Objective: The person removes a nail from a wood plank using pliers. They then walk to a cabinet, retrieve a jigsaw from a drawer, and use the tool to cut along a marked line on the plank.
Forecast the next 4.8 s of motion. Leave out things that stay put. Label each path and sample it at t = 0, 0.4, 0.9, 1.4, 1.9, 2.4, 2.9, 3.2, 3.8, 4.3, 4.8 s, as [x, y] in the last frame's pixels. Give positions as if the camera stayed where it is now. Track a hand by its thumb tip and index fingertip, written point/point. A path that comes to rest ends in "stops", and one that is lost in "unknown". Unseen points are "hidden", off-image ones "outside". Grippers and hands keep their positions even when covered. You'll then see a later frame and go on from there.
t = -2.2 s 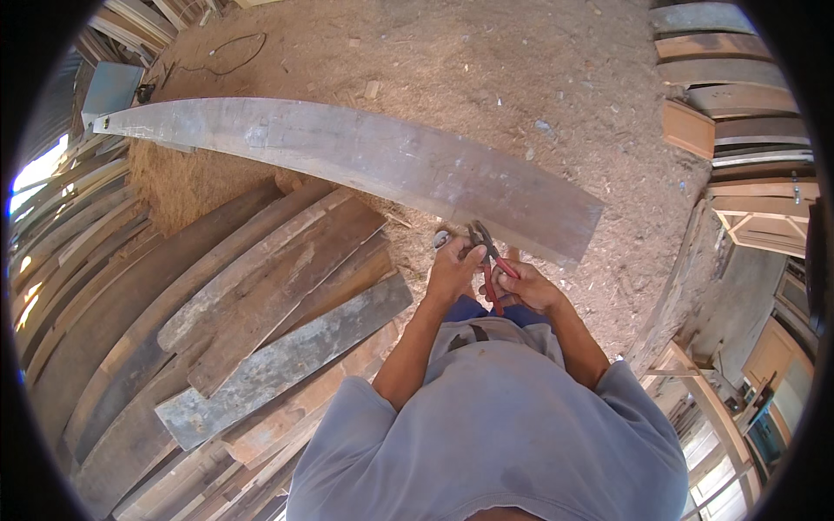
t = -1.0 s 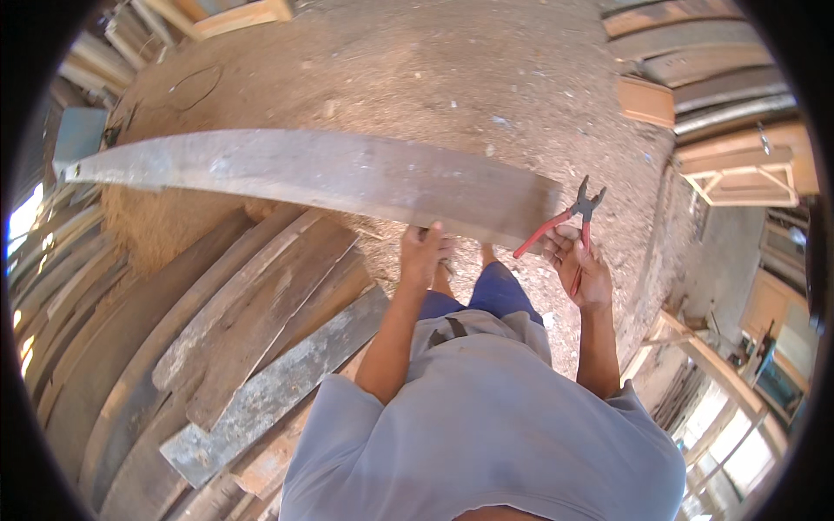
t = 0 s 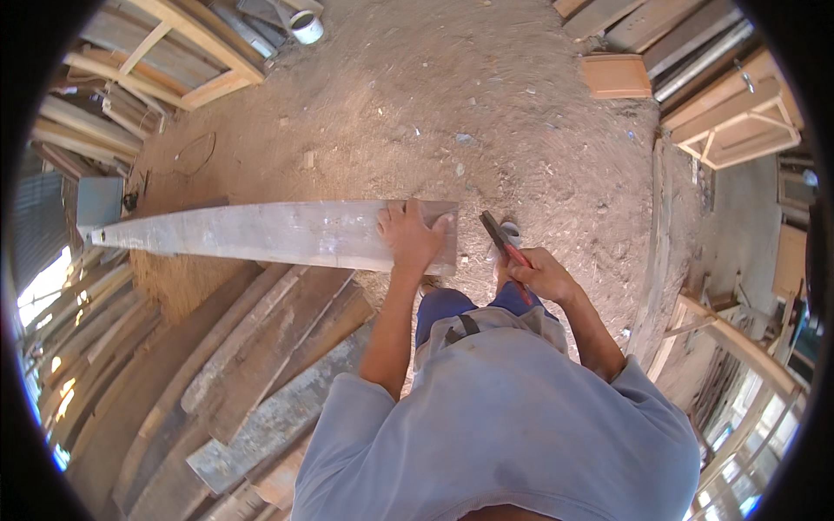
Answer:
long wooden plank: [280, 233] [278, 230] [275, 245] [275, 245] [275, 245] [285, 239] [284, 239] [290, 236] stops
red-handled pliers: [506, 247] [506, 247] [500, 241] [496, 228] [501, 215] [497, 190] [496, 210] [485, 226] [476, 231] [469, 178] [482, 227]
left hand: [445, 223]/[421, 209] [474, 268]/[467, 253] [490, 257]/[486, 257] [483, 224]/[500, 220] [487, 222]/[495, 220] [463, 233]/[457, 226] [454, 235]/[449, 234] [454, 265]/[450, 267] [423, 268]/[415, 276] [426, 259]/[423, 267] [466, 249]/[443, 264]
right hand: [514, 273]/[512, 274] [527, 273]/[527, 274] [524, 249]/[525, 254] [504, 230]/[526, 236] [500, 208]/[518, 218] [510, 188]/[513, 197] [527, 207]/[517, 215] [507, 214]/[502, 230] [484, 226]/[507, 240] [478, 172]/[493, 191] [518, 227]/[512, 235]

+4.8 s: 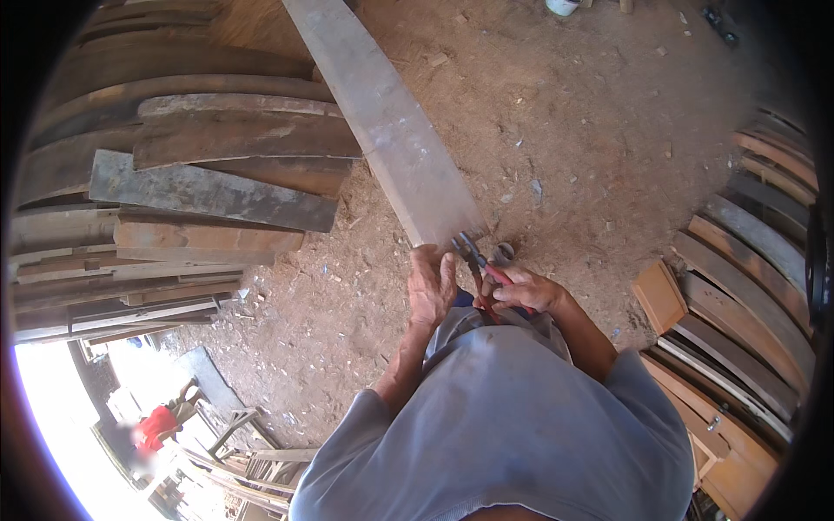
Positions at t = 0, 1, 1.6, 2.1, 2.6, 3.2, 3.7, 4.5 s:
long wooden plank: [378, 104] [381, 104] [385, 121] [385, 121] [385, 121] [384, 123] [378, 118] [377, 117]
red-handled pliers: [481, 263] [476, 255] [479, 261] [482, 257] [480, 254] [487, 251] [490, 240] [498, 246]
left hand: [453, 258]/[427, 245] [415, 223]/[405, 228] [453, 268]/[466, 271] [476, 266]/[475, 268] [473, 264]/[477, 266] [416, 240]/[425, 244] stops
right hand: [499, 294]/[489, 292] [476, 267]/[474, 284] [503, 283]/[491, 277] [508, 278]/[496, 274] [493, 260]/[498, 280] [496, 258]/[499, 271] [497, 234]/[504, 250] [521, 247]/[528, 262]

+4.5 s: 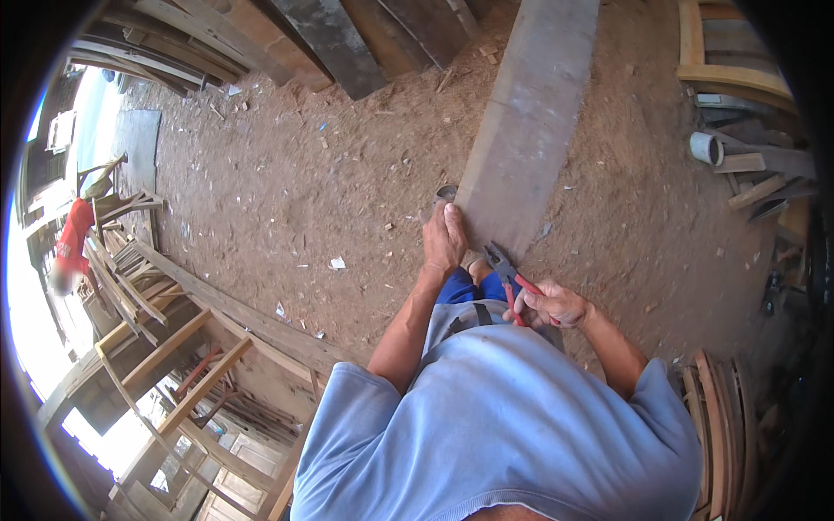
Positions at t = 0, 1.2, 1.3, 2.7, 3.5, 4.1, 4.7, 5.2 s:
long wooden plank: [541, 85] [540, 93] [540, 93] [530, 108] stops
red-handled pliers: [509, 275] [499, 270] [499, 270] [479, 269] [483, 271] [480, 278] stops
left hand: [451, 206]/[452, 208] [452, 204]/[454, 207] [452, 204]/[454, 207] [486, 238]/[448, 192] [462, 227]/[439, 198] [475, 279]/[470, 254] [467, 281]/[468, 259] [477, 287]/[469, 265]
right hand: [527, 296]/[518, 309] [507, 278]/[504, 298] [507, 278]/[503, 297] [481, 283]/[460, 281] [477, 283]/[462, 296] [473, 304]/[451, 301] [462, 298]/[443, 302] [460, 292]/[455, 300]

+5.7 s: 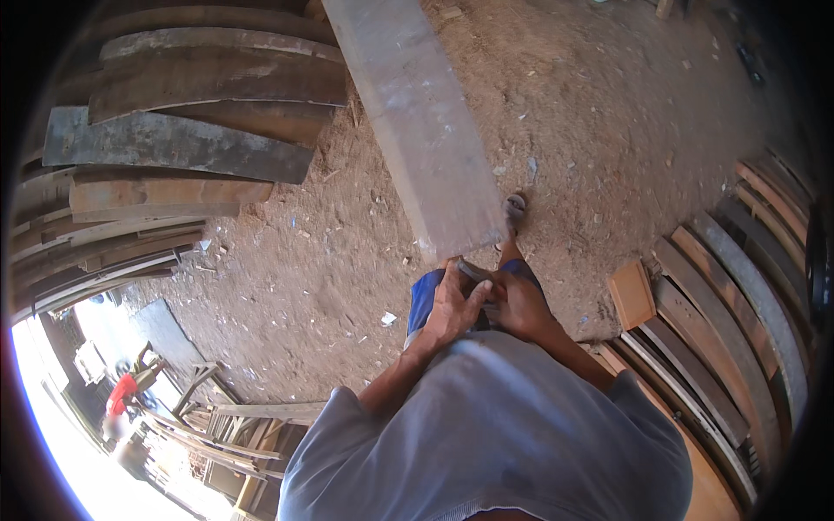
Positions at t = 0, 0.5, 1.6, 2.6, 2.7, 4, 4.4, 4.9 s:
long wooden plank: [408, 94] [408, 94] [408, 94] [397, 70] [396, 60] [351, 9] outside [363, 1]
red-handled pliers: [480, 277] [494, 276] [494, 278] [487, 287] [518, 287] [526, 156] [473, 169] [502, 172]
left hand: [486, 281]/[474, 267] [485, 272]/[494, 268] [485, 272]/[492, 285] [440, 244]/[441, 245] [447, 242]/[441, 232] [425, 215]/[426, 204] [459, 205]/[468, 208] [432, 187]/[434, 186]
right hand: [487, 294]/[496, 285] [513, 307]/[501, 297] [506, 280]/[492, 298] [485, 306]/[497, 296] [502, 305]/[506, 295] [530, 183]/[534, 186] [485, 199]/[493, 172] [485, 200]/[489, 194]

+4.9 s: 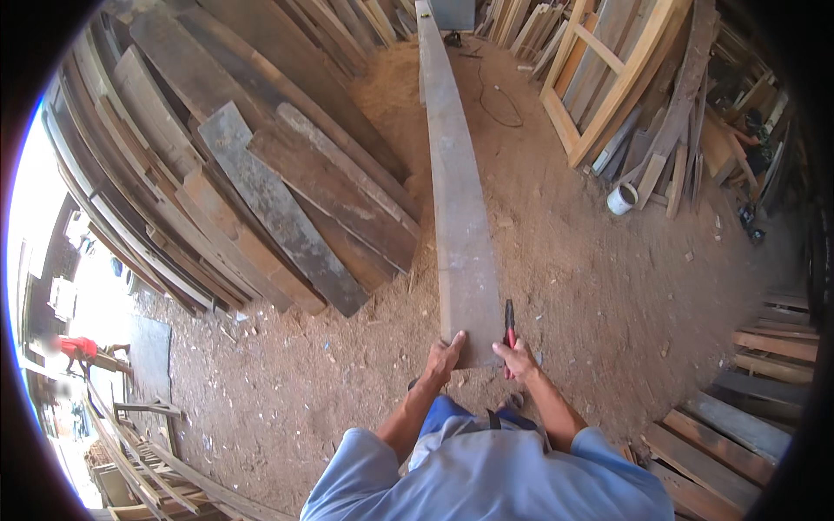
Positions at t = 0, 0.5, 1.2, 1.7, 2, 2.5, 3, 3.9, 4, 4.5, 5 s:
long wooden plank: [457, 195] [493, 181] [478, 178] [470, 168] [478, 178] [463, 173] [463, 181] [440, 215] [438, 214] [436, 229] [440, 227]
red-handled pliers: [511, 330] [551, 320] [532, 325] [521, 331] [519, 340] [499, 335] [499, 333] [481, 336] [475, 343] [485, 342] [489, 345]
left hand: [461, 331]/[462, 335] [507, 323]/[504, 334] [488, 331]/[484, 333] [472, 328]/[458, 331] [471, 330]/[457, 332] [449, 325]/[441, 335] [445, 323]/[452, 333] [447, 315]/[449, 306] [433, 319]/[435, 300] [418, 325]/[422, 311] [439, 327]/[426, 321]
right hand: [495, 346]/[499, 346] [539, 333]/[542, 328] [521, 338]/[522, 340] [510, 343]/[518, 346] [504, 349]/[515, 346] [485, 350]/[492, 358] [489, 353]/[504, 347] [460, 347]/[468, 357] [460, 350]/[463, 361] [467, 352]/[471, 359] [472, 353]/[478, 360]

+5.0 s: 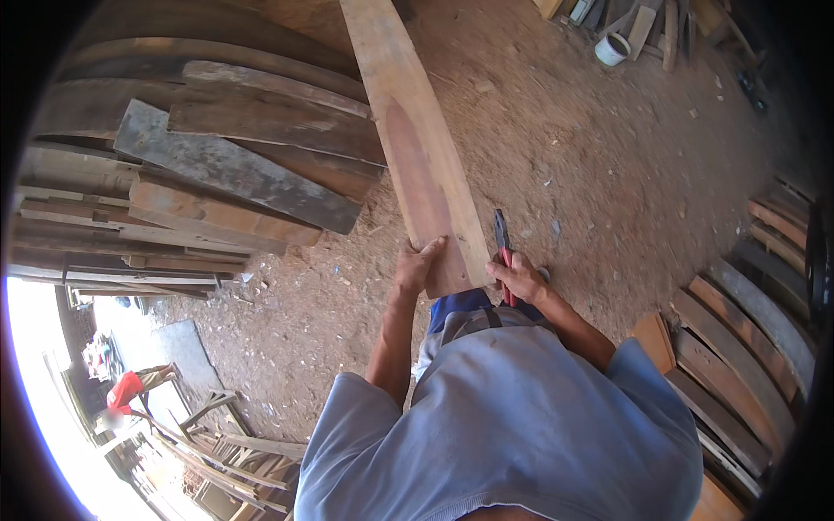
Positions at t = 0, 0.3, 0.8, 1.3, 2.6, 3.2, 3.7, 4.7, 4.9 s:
long wooden plank: [409, 124] [408, 122] [392, 93] [384, 56] outside outside outside outside outside
red-handled pliers: [504, 250] [502, 247] [572, 253] [575, 195] [422, 24] [417, 46] [409, 37] [418, 37] [433, 32]
left hand: [442, 242]/[427, 234] [465, 242]/[398, 222] [411, 233]/[385, 227] [442, 175]/[406, 163] [401, 132]/[399, 148] [409, 134]/[392, 159] [408, 135]/[395, 156] [412, 45]/[385, 48] [408, 23]/[388, 29]
right hand: [488, 264]/[495, 270] [487, 266]/[495, 273] [568, 271]/[578, 271] [581, 214]/[589, 214] [415, 34]/[425, 39] [410, 52]/[423, 59] [401, 45]/[408, 51] [413, 43]/[414, 49] [427, 37]/[428, 45]

